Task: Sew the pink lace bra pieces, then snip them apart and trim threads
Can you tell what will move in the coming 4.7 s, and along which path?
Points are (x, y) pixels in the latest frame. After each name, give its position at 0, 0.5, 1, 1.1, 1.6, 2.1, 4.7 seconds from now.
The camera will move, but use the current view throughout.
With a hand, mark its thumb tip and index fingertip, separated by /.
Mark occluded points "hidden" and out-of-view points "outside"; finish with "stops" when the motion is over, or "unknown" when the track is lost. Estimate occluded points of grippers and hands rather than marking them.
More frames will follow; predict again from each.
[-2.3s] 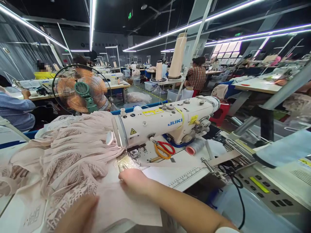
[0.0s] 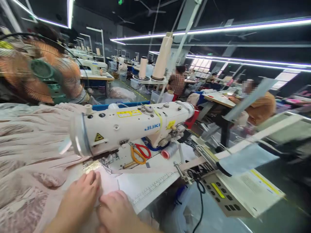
pink lace bra piece: (44, 194) (16, 230) (10, 221) (7, 221) (10, 223) (13, 220) outside
left hand: (95, 187)/(100, 175) (99, 182)/(98, 168) (95, 178)/(97, 167) (92, 181)/(98, 171) (94, 198)/(102, 184) (90, 193)/(97, 183) (78, 174)/(84, 172)
right hand: outside/(99, 215) (100, 222)/(93, 213) (94, 218)/(88, 204) (90, 217)/(85, 198) (86, 222)/(83, 199) (116, 202)/(109, 196) (83, 215)/(86, 199)

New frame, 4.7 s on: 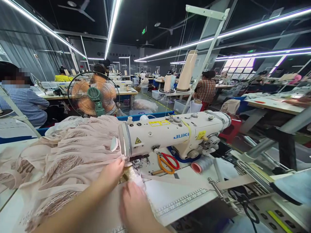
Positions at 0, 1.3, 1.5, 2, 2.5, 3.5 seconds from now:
pink lace bra piece: (75, 193) (82, 197) (82, 194) (83, 190) (84, 185) (83, 176)
left hand: (117, 170)/(121, 170) (126, 174)/(130, 169) (126, 174)/(130, 170) (127, 173)/(130, 169) (127, 169)/(128, 169) (123, 176)/(131, 173)
right hand: (121, 206)/(123, 194) (136, 204)/(133, 194) (137, 203)/(133, 194) (137, 201)/(134, 192) (134, 203)/(132, 187) (137, 194)/(134, 184)

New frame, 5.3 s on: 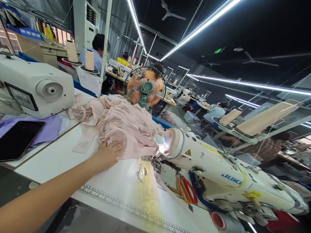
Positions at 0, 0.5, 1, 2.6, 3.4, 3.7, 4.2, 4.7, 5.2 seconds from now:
pink lace bra piece: hidden hidden outside (132, 168) (121, 170) (119, 169) (118, 164) (118, 162) (120, 161)
left hand: (116, 159)/(123, 151) (116, 215)/(133, 209) outside (119, 131)/(114, 125) unknown

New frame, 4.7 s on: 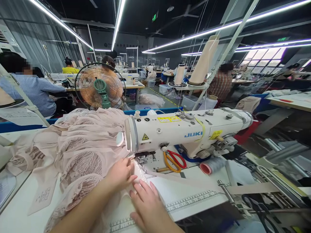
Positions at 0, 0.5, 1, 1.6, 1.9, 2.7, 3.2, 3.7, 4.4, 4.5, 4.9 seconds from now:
pink lace bra piece: (92, 191) (93, 188) (93, 189) (95, 189) (93, 188) (96, 185) (94, 182) (94, 180) (94, 183) stops
left hand: (135, 174)/(134, 167) (134, 171)/(134, 167) (137, 176)/(138, 165) (136, 177)/(138, 168) (134, 175)/(135, 167) (128, 173)/(135, 165) (129, 169)/(137, 165) (132, 168)/(137, 164) stops
right hand: (134, 216)/(128, 193) (132, 207)/(131, 188) (132, 208)/(133, 192) (136, 202)/(135, 187) (136, 199)/(135, 185) (135, 199)/(135, 187) (134, 202)/(135, 190) (133, 198)/(135, 188) (134, 194)/(134, 185) (135, 195)/(134, 186) (136, 198)/(137, 186)

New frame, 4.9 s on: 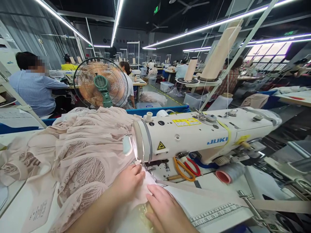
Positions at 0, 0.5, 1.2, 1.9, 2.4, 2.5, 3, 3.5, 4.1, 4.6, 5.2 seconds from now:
pink lace bra piece: (96, 197) (97, 197) (97, 197) (96, 198) (94, 201) (95, 201) (98, 200) (96, 199) (98, 198) (98, 193) (93, 191)
left hand: (140, 178)/(145, 175) (139, 178)/(144, 173) (138, 176)/(143, 172) (141, 183)/(143, 175) (146, 189)/(144, 178) (147, 189)/(142, 180) (144, 181)/(143, 171) (140, 172)/(141, 165) (136, 175)/(140, 175) (131, 178)/(141, 176) (135, 176)/(143, 173)
right hand: (147, 215)/(146, 198) (147, 215)/(146, 198) (147, 212)/(146, 197) (148, 209)/(146, 194) (153, 210)/(146, 195) (155, 209)/(147, 196) (156, 210)/(149, 196) (154, 210)/(147, 197) (151, 212)/(146, 196) stops

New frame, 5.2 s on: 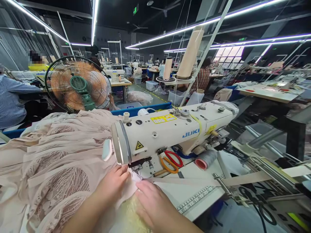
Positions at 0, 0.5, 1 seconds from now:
left hand: (121, 180)/(129, 175) (129, 189)/(130, 182) (127, 185)/(128, 181)

